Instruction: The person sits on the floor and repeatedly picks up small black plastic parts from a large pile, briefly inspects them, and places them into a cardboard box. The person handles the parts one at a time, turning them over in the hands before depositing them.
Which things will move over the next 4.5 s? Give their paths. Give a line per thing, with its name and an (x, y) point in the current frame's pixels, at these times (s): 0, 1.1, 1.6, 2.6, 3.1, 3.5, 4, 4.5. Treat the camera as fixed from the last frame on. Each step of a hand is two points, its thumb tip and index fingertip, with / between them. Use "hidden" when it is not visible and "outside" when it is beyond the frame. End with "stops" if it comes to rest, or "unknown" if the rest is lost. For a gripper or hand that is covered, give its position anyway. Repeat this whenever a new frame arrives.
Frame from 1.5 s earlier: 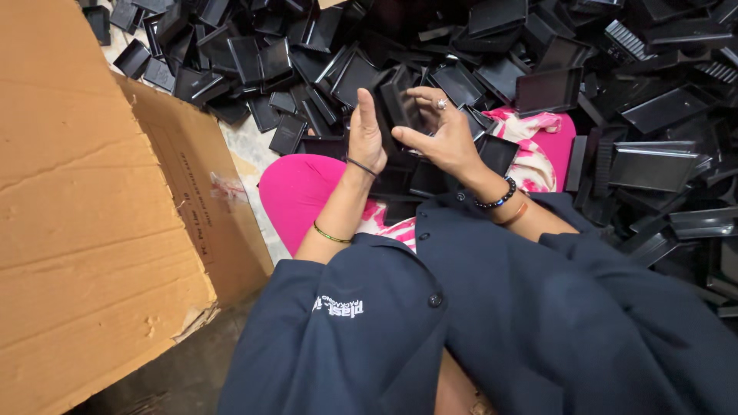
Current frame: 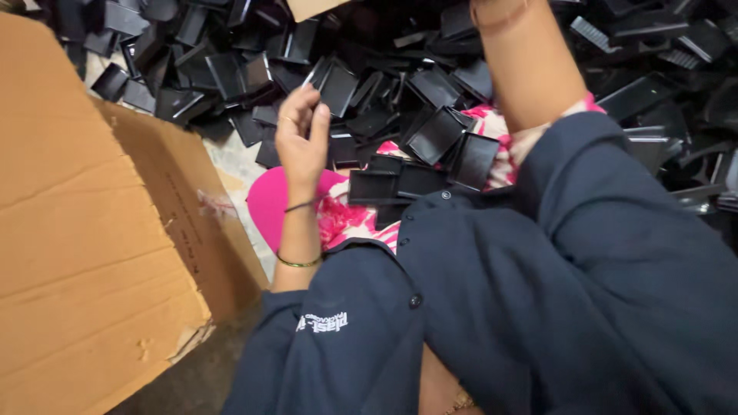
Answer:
black plastic case half: hidden (298, 36) (364, 122) (335, 122) hidden hidden hidden hidden
black plastic case lid: hidden (507, 97) (406, 99) (343, 119) hidden hidden hidden hidden
black plastic case half: (336, 88) (336, 88) (336, 88) (336, 88) (336, 88) (336, 88) (321, 80) (334, 141)
black plastic case lid: hidden hidden hidden hidden hidden hidden (412, 58) (392, 71)
left hand: (320, 107)/(308, 90) (311, 39)/(273, 25) (362, 139)/(343, 85) (330, 117)/(332, 92) (293, 110)/(269, 77) (312, 103)/(300, 90) (328, 82)/(318, 71) (293, 115)/(324, 96)
right hand: (402, 27)/(409, 9) (486, 127)/(508, 94) (418, 132)/(415, 90) (354, 148)/(351, 117) unknown

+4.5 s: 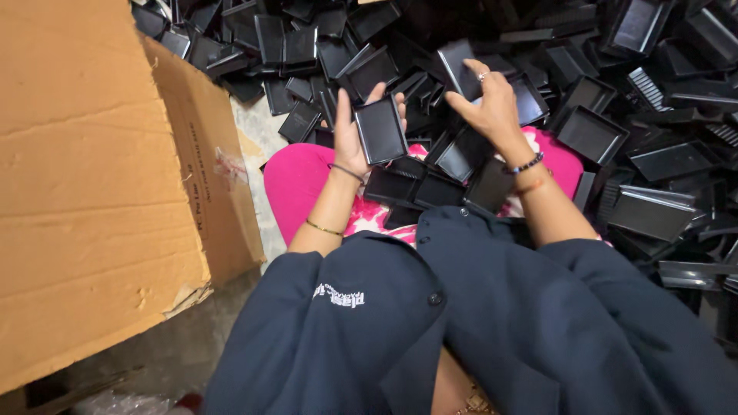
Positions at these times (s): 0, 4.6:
left hand: (347, 92)/(384, 80) (411, 145)/(402, 120)

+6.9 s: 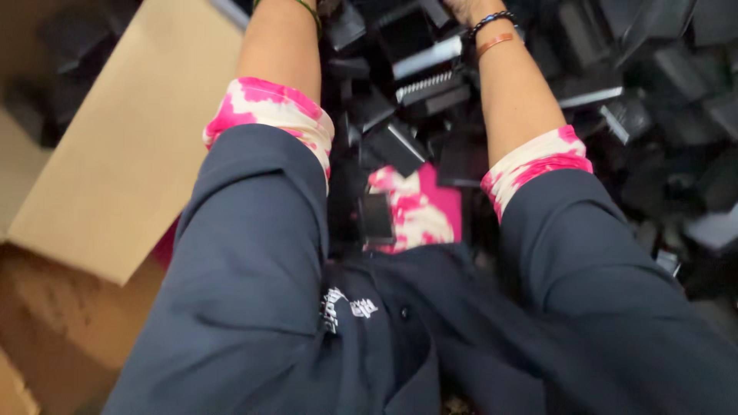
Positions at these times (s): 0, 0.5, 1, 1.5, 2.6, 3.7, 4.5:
bunch of black plastic parts: (392, 29) (349, 124) hidden hidden hidden hidden hidden
black plastic case half: hidden hidden (231, 236) (284, 217) (287, 220) hidden hidden
black plastic case lid: hidden hidden hidden (339, 154) (293, 214) hidden hidden
left hand: (330, 54)/(336, 36) (324, 126)/(321, 107) (213, 197)/(201, 180) (260, 169)/(283, 179) (231, 194)/(274, 163) (240, 192)/(214, 180) (258, 175)/(264, 151)
right hand: outside (362, 113)/(375, 106) unknown

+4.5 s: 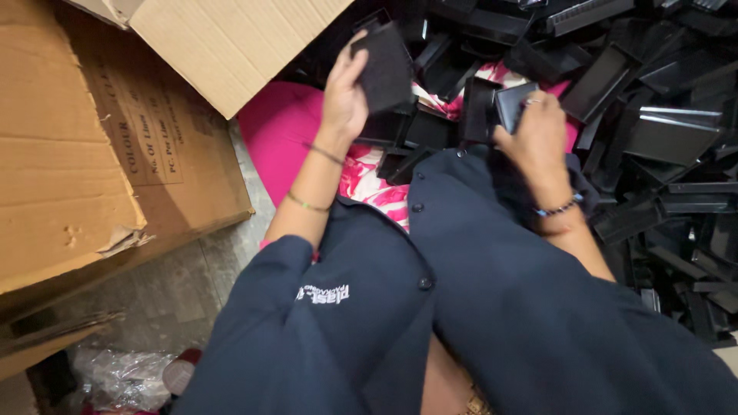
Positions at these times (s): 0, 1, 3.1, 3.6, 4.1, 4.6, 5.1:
open cardboard box: (219, 40) (219, 40) outside (195, 9) (198, 27) stops
black plastic case half: (386, 67) (380, 103) hidden hidden hidden hidden hidden
black plastic case lid: (515, 106) (392, 101) hidden hidden hidden hidden hidden
black plastic case half: hidden hidden (374, 50) (367, 41) (425, 54) (296, 109) (372, 112)
left hand: (360, 52)/(367, 31) (341, 79)/(371, 51) unknown
right hand: (497, 128)/(527, 94) (381, 121)/(390, 82) (328, 9)/outside (364, 53)/(361, 40) (425, 74)/(432, 52) (375, 98)/(368, 78) (403, 100)/(399, 77)

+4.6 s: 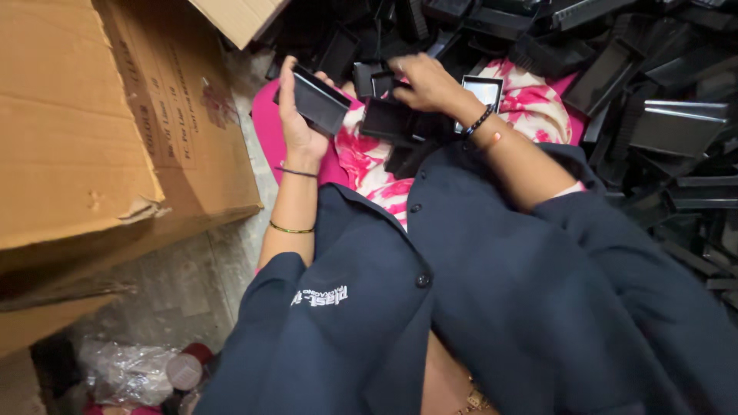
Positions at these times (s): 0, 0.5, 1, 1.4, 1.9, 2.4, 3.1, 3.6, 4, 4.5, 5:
black plastic case half: (316, 99) (391, 102) (377, 81) (377, 76) (354, 23) hidden hidden hidden hidden hidden hidden
black plastic case lid: (389, 84) (393, 66) (390, 67) (380, 69) (362, 26) hidden hidden hidden hidden hidden hidden
black plastic case half: hidden hidden hidden hidden hidden hidden (439, 37) (388, 22) (370, 56) (346, 52) (382, 58)
black plastic case lid: hidden hidden hidden hidden hidden hidden (530, 126) (507, 64) (403, 55) (450, 19) (391, 56)
left hand: (290, 75)/(299, 61) (357, 49)/(394, 54) (324, 50)/(371, 28) (366, 55)/(366, 31) (366, 23)/outside (381, 60)/(353, 25) (445, 62)/(440, 29) (377, 12)/outside (360, 25)/(391, 35) (312, 10)/(342, 3) (349, 21)/(382, 21)
right hand: (393, 92)/(386, 72) (423, 89)/(420, 65) (393, 104)/(402, 60) (380, 125)/(386, 73) (392, 65)/(397, 39) (456, 10)/(465, 0) (532, 153)/(521, 112) (489, 100)/(512, 46) (394, 86)/(401, 34) (427, 48)/(458, 7) (379, 74)/(395, 34)

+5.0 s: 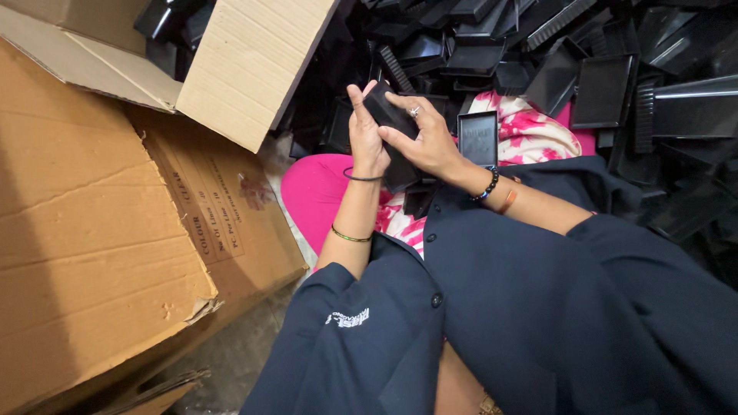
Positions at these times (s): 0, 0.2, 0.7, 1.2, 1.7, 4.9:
left hand: (349, 91)/(379, 79) (355, 86)/(385, 73) (330, 97)/(366, 93) (214, 15)/(154, 25) (373, 119)/(365, 122) unknown
right hand: (384, 130)/(390, 92) (391, 120)/(399, 84) (395, 143)/(398, 110) (411, 101)/(418, 71) (427, 100)/(433, 85) unknown

